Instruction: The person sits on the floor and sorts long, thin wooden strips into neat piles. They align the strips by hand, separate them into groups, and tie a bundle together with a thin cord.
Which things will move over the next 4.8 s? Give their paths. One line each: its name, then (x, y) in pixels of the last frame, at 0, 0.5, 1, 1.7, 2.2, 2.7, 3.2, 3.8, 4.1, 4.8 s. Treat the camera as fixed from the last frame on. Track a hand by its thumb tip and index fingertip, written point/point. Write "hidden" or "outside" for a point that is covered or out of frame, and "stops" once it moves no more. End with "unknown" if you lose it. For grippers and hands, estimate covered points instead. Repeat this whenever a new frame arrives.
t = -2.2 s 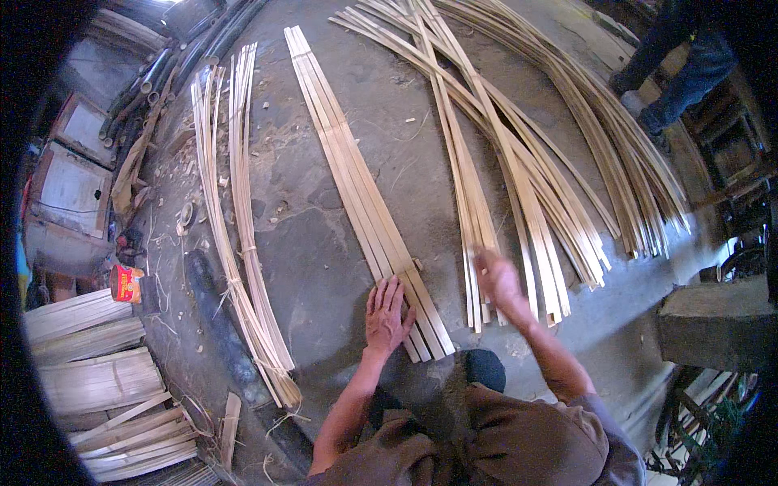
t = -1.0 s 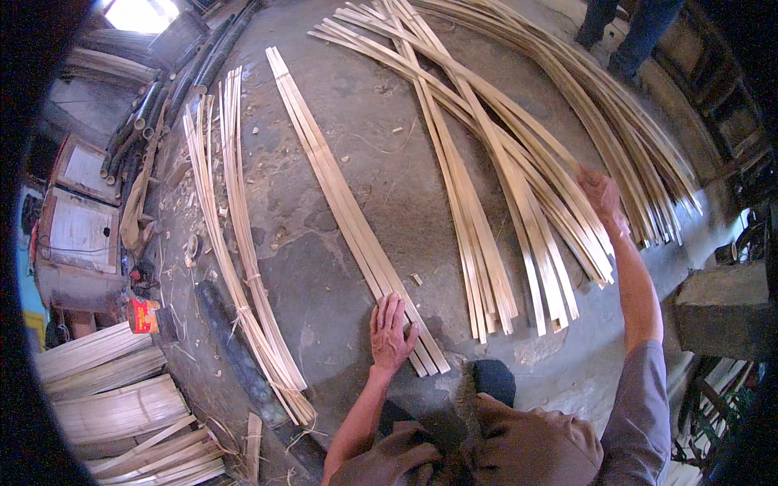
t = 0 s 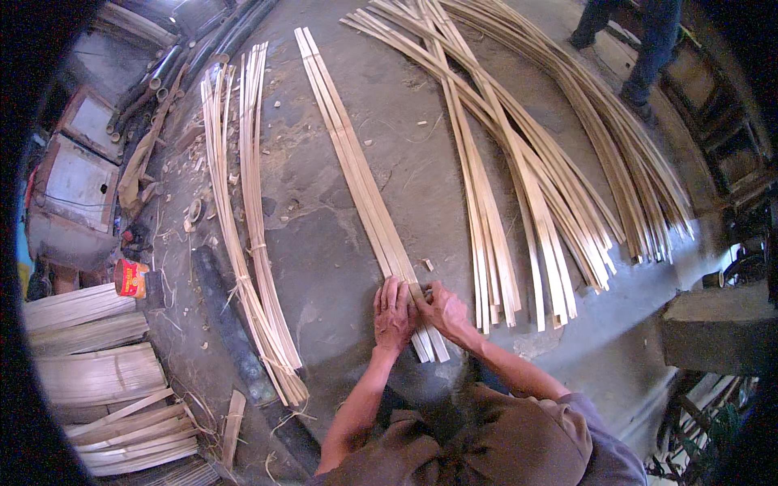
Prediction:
thin bamboo strip: (376, 194) (417, 132) (470, 129) hidden hidden hidden hidden hidden hidden hidden
thin bamboo strip: (366, 196) (366, 196) (366, 196) (369, 194) (409, 132) (509, 127) hidden hidden hidden hidden
thin bamboo strip: (357, 198) (357, 198) (357, 198) (357, 198) (357, 198) (358, 197) (367, 177) (528, 111) (511, 128) hidden
bundle of bamboo strips: (252, 207) (252, 207) (252, 207) (252, 207) (252, 207) (252, 207) (252, 207) (252, 207) (252, 207) (256, 226)
left hand: (411, 302)/(405, 283) (414, 304)/(406, 282) (410, 304)/(401, 281) (400, 300)/(383, 278) (408, 301)/(381, 281) (400, 299)/(385, 278) (414, 278)/(407, 267) (430, 300)/(427, 290) (328, 305)/(316, 295) (284, 280)/(265, 277)
right hand: (419, 298)/(429, 290) (473, 264)/(478, 261) (485, 239)/(495, 220) (418, 302)/(420, 292) (488, 259)/(492, 253) (582, 224)/(587, 220) (502, 288)/(502, 269) (557, 262)/(567, 240) (569, 260)/(571, 246) (571, 267)/(573, 250)

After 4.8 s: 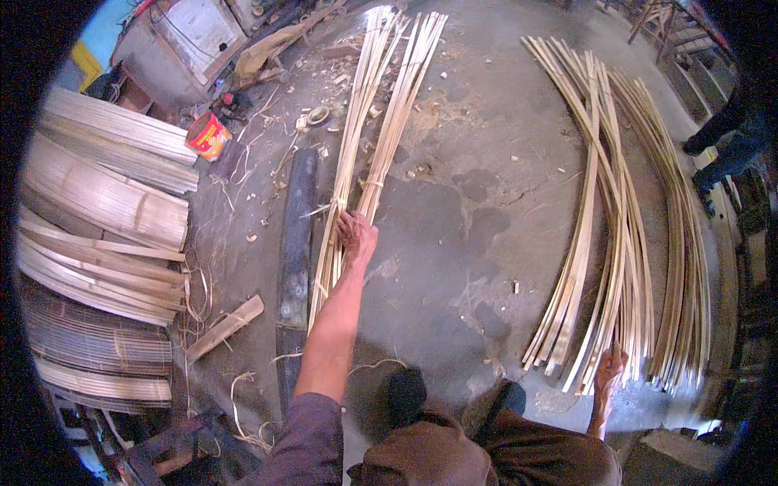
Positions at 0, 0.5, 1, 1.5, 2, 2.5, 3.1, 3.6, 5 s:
bundle of bamboo strips: (381, 164) (402, 160) (462, 191) (461, 195) (426, 196) (431, 214) (426, 217) stops
thin binding cord: (374, 183) (398, 178) (459, 219) (447, 223) (405, 260) (416, 277) stops
left hand: (370, 227)/(353, 214) (378, 217)/(402, 225) (468, 267)/(447, 265) (455, 272)/(453, 273) (400, 318)/(381, 286) (418, 351)/(406, 312) (404, 358)/(394, 338) (408, 357)/(394, 343) (402, 357)/(390, 345)
right hand: (608, 352)/(617, 340) (579, 343)/(583, 330) (468, 336)/(471, 319) (443, 343)/(434, 338) (473, 319)/(469, 314) (433, 294)/(433, 286) (418, 299)/(405, 286) (412, 291)/(404, 284) (418, 284)/(415, 289)

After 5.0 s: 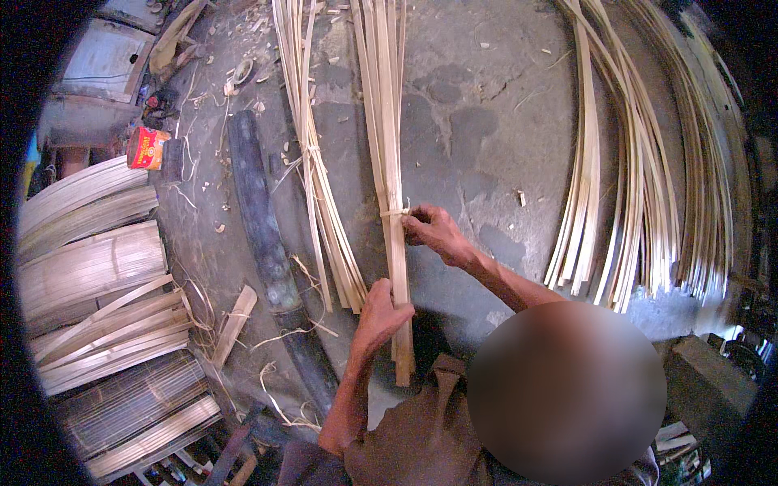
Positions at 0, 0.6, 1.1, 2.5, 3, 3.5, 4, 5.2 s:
bundle of bamboo strips: (387, 152) (385, 148) (389, 146) (405, 104) (410, 118) (436, 133) (467, 132) outside
thin binding cord: (395, 213) (395, 212) (399, 230) (423, 211) (440, 262) (617, 309) hidden hidden
left hand: (409, 306)/(394, 294) (410, 304)/(392, 292) (419, 300)/(396, 290) (449, 275)/(438, 273) (448, 271)/(442, 268) (467, 267)/(464, 266) (485, 254)/(487, 254) (483, 33)/(466, 20)
right hand: (404, 219)/(404, 223) (414, 212)/(420, 210) (429, 230)/(436, 229) (426, 234)/(427, 213) (452, 257)/(456, 275) (624, 312)/(602, 323) (483, 294)/(501, 257) unknown

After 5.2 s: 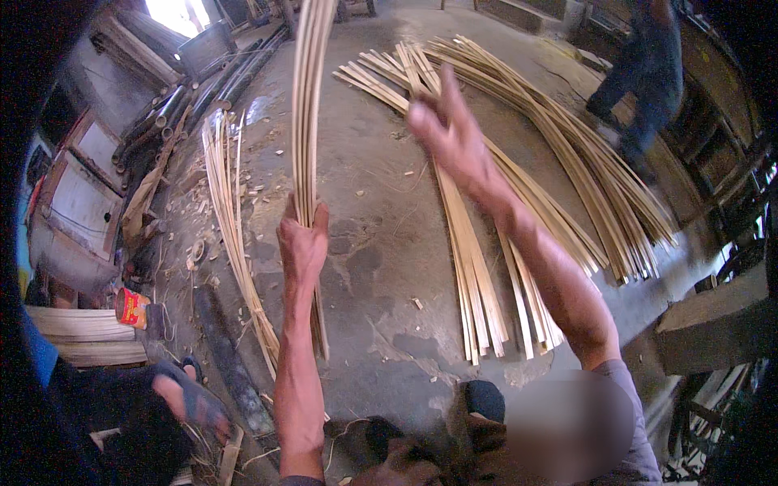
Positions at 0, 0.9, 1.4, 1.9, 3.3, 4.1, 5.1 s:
bundle of bamboo strips: (305, 170) (420, 238) (354, 304) (344, 304) (413, 274) (371, 218) (391, 240)
left hand: (319, 207)/(309, 201) (293, 275)/(281, 257) (286, 256)/(296, 264) (270, 239)/(279, 242) (462, 312)/(466, 314) (365, 213)/(375, 218) (407, 293)/(407, 294)
right hand: (411, 116)/(442, 78) (372, 225)/(376, 213) (402, 422)/(377, 382) (453, 395)/(450, 349) (526, 422)/(543, 389) (418, 336)/(428, 329) (447, 332)/(451, 317)

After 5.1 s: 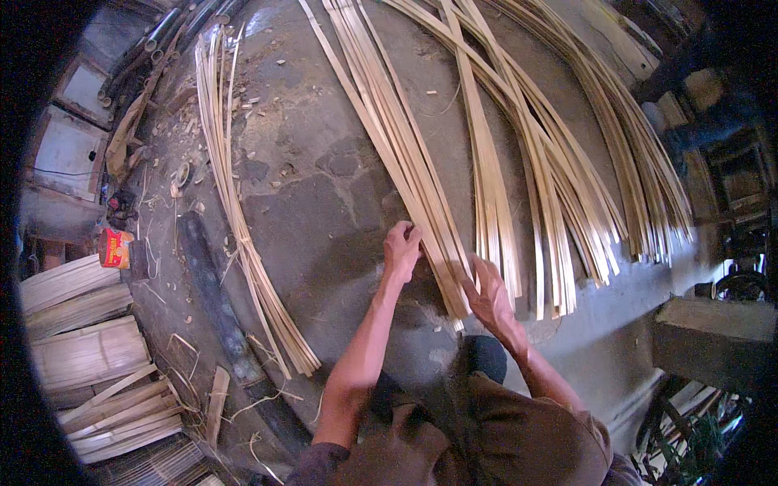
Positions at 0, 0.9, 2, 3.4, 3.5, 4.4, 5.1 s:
thin bamboo strip: (384, 156) (341, 178) (335, 187) (332, 178) (334, 177) (335, 183) (318, 181)
thin bamboo strip: hidden hidden hidden (369, 158) (357, 164) (350, 179) (330, 179)
left hand: (419, 226)/(418, 227) (371, 278)/(381, 286) (390, 289)/(390, 291) (398, 292)/(398, 290) (401, 290)/(401, 289) (400, 296)/(393, 297) (370, 281)/(375, 285)
right hand: (460, 278)/(466, 261) (449, 280)/(447, 256) (408, 308)/(409, 289) (431, 287)/(433, 267) (423, 289)/(426, 269) (414, 300)/(417, 279) (396, 298)/(397, 274)

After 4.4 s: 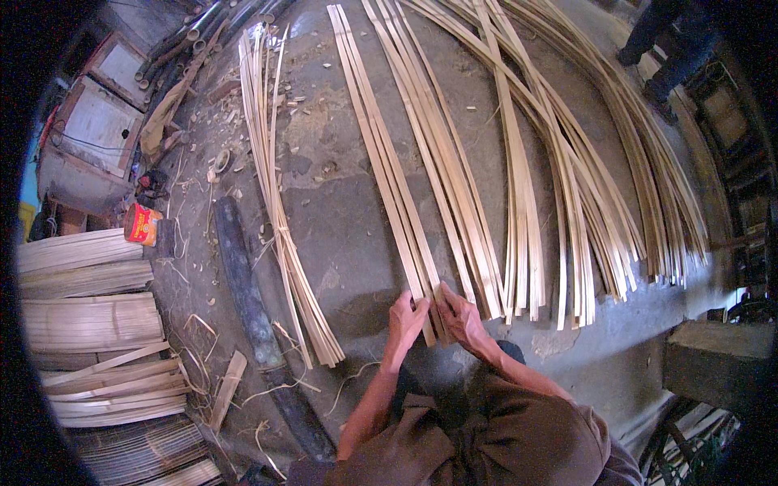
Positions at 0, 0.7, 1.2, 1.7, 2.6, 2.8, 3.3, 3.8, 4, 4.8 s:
thin bamboo strip: (382, 180) (364, 177) (359, 183) (366, 189) stops
thin bamboo strip: (401, 175) (383, 173) (365, 181) (375, 187) stops
thin bamboo strip: hidden hidden hidden hidden (433, 162) (409, 171) (410, 185) (412, 185) (413, 194) (406, 175)
left hand: (426, 298)/(419, 299) (399, 281)/(403, 286) (402, 298)/(403, 302) (405, 302)/(398, 309) (423, 263)/(412, 235) (425, 268)/(415, 239) (424, 270)/(417, 244) (423, 268)/(417, 241) (424, 269)/(423, 241) (439, 275)/(430, 246)
right hand: (441, 302)/(445, 282) (424, 298)/(426, 276) (415, 309)/(417, 287) (461, 286)/(467, 264) (468, 285)/(475, 264) (452, 291)/(457, 271) (443, 302)/(444, 278) (445, 307)/(447, 280) (444, 307)/(446, 281) (487, 273)/(494, 255)

